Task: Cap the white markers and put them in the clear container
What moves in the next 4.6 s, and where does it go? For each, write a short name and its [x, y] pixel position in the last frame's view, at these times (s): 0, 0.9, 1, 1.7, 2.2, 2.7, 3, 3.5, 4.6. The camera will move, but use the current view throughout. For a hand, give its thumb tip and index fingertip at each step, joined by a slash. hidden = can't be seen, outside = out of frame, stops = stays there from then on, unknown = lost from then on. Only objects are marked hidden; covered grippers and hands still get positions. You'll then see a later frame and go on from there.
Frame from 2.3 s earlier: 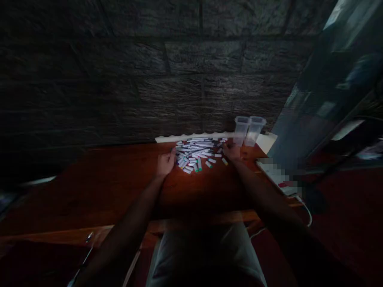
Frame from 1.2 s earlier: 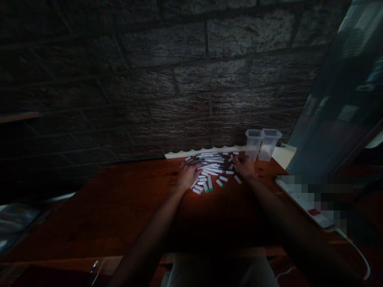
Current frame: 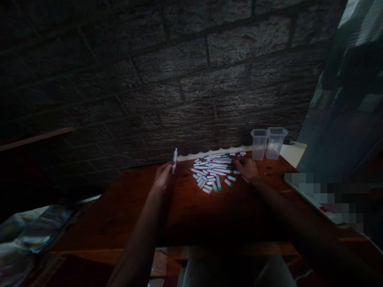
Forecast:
white marker: [175, 160] [170, 176] [169, 177] [168, 181] [167, 178] [160, 179] stops
left hand: [175, 162]/[177, 163] [170, 179]/[168, 181] [170, 179]/[168, 180] [164, 180]/[163, 175] [169, 180]/[166, 179] [161, 181]/[158, 180] [162, 181]/[160, 178] [194, 179]/[194, 170] [170, 178]/[166, 179]
right hand: [235, 159]/[236, 166] [228, 164]/[230, 169] [226, 167]/[226, 168] [227, 170]/[226, 171] [227, 170]/[226, 171] [229, 172]/[228, 170] [228, 169]/[227, 169] [218, 171]/[216, 168] [218, 169]/[218, 163]

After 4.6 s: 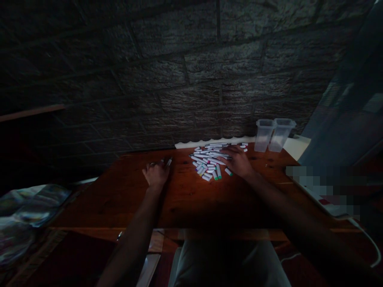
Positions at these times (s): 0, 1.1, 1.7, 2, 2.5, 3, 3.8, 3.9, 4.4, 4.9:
white marker: [168, 163] [164, 163] [164, 164] [164, 164] [165, 164] [161, 167] stops
white marker: hidden hidden hidden hidden hidden hidden [188, 161] [182, 159] [175, 163] [167, 163]
left hand: [168, 165]/[164, 166] [165, 166]/[162, 165] [165, 166]/[163, 164] [165, 166]/[163, 164] [164, 167]/[163, 163] [192, 165]/[192, 155] [188, 164]/[188, 161] [182, 163]/[181, 161] [174, 165]/[173, 166] [168, 165]/[165, 163]
right hand: [218, 159]/[218, 153] [221, 158]/[221, 156] [226, 161]/[226, 159] [227, 161]/[227, 160] [227, 158]/[226, 158] [220, 156]/[218, 154] [212, 163]/[211, 146] [214, 160]/[216, 144] [218, 158]/[220, 145] [219, 157]/[221, 148]

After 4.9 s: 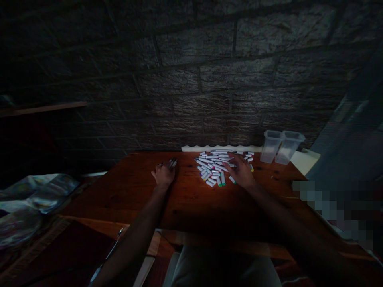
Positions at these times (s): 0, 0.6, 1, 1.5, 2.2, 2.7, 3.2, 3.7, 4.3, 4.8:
white marker: hidden hidden hidden hidden hidden hidden [203, 165] [205, 156] [176, 164] [175, 165]
left hand: [174, 167]/[171, 164] [173, 165]/[169, 165] [174, 168]/[171, 165] [175, 168]/[172, 165] [174, 168]/[171, 164] [172, 169]/[169, 165] [191, 164]/[193, 164] [206, 154]/[208, 159] [178, 166]/[174, 168] [177, 164]/[173, 168]
right hand: [225, 163]/[227, 154] [225, 163]/[227, 155] [225, 163]/[226, 157] [227, 164]/[227, 162] [228, 171]/[226, 171] [230, 168]/[226, 167] [229, 162]/[226, 159] [216, 167]/[213, 163] [220, 168]/[218, 168] [221, 169]/[219, 170]

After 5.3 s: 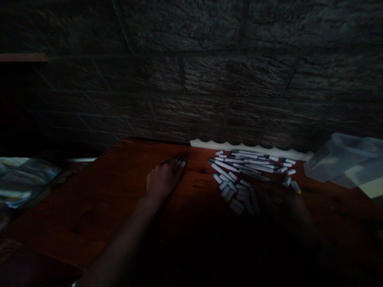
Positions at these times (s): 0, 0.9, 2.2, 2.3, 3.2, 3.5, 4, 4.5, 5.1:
white marker: [182, 165] [178, 175] [184, 190] [186, 191] [196, 194] [206, 203] stops
white marker: hidden hidden hidden hidden hidden hidden hidden [248, 176] [231, 186]
left hand: [184, 166]/[177, 167] [178, 164]/[174, 160] [185, 171]/[177, 163] [186, 174]/[178, 164] [181, 170]/[176, 162] [181, 170]/[175, 163] [182, 170]/[178, 161] [186, 167]/[182, 158] [224, 195]/[227, 185]
right hand: [261, 191]/[254, 187] [262, 189]/[255, 186] [268, 182]/[261, 179] [269, 182]/[261, 179] [265, 180]/[259, 178] [267, 181]/[262, 175] [267, 183]/[262, 179] [262, 184]/[258, 178] [246, 199]/[240, 187]

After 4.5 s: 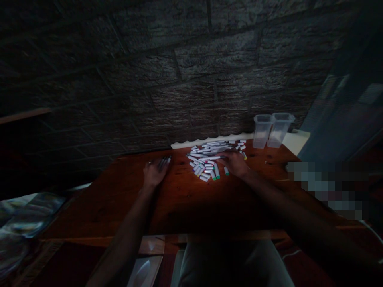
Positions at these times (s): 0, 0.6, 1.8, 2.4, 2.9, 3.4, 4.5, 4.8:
white marker: [212, 158] [198, 166] [172, 163] [171, 167] [171, 167] [171, 164] [165, 162] [164, 163]
left hand: [167, 163]/[164, 158] [192, 171]/[195, 166] [170, 165]/[164, 165] [163, 166]/[161, 166] [162, 165]/[162, 163] [173, 167]/[169, 161] [166, 166]/[162, 162] [164, 167]/[160, 162]
right hand: [218, 159]/[215, 156] [203, 168]/[199, 162] [218, 158]/[218, 158] [217, 159]/[218, 158] [217, 160]/[217, 159] [217, 159]/[217, 159] [224, 157]/[222, 154] [219, 158]/[215, 153]

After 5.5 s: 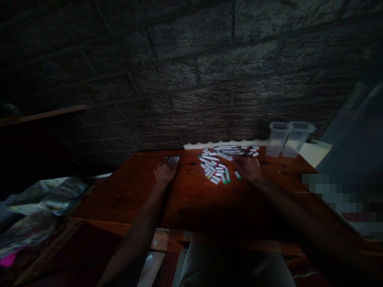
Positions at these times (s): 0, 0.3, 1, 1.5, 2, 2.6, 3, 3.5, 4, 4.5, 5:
white marker: hidden hidden hidden hidden [233, 158] [198, 161] [192, 162] [184, 161] [180, 161] stops
left hand: [177, 164]/[168, 160] [177, 164]/[170, 164] [178, 163]/[173, 161] [177, 163]/[171, 160] [180, 160]/[179, 158] [199, 161]/[202, 161] [193, 166]/[190, 162] [183, 165]/[180, 165] [180, 164]/[176, 162] stops
right hand: [233, 161]/[231, 160] [225, 166]/[221, 165] [227, 165]/[224, 166] [230, 163]/[226, 162] [229, 160]/[226, 158] [214, 171]/[210, 165] [221, 165]/[219, 167] [222, 165]/[221, 169] [225, 164]/[223, 167] [226, 164]/[224, 166] [238, 161]/[238, 156]

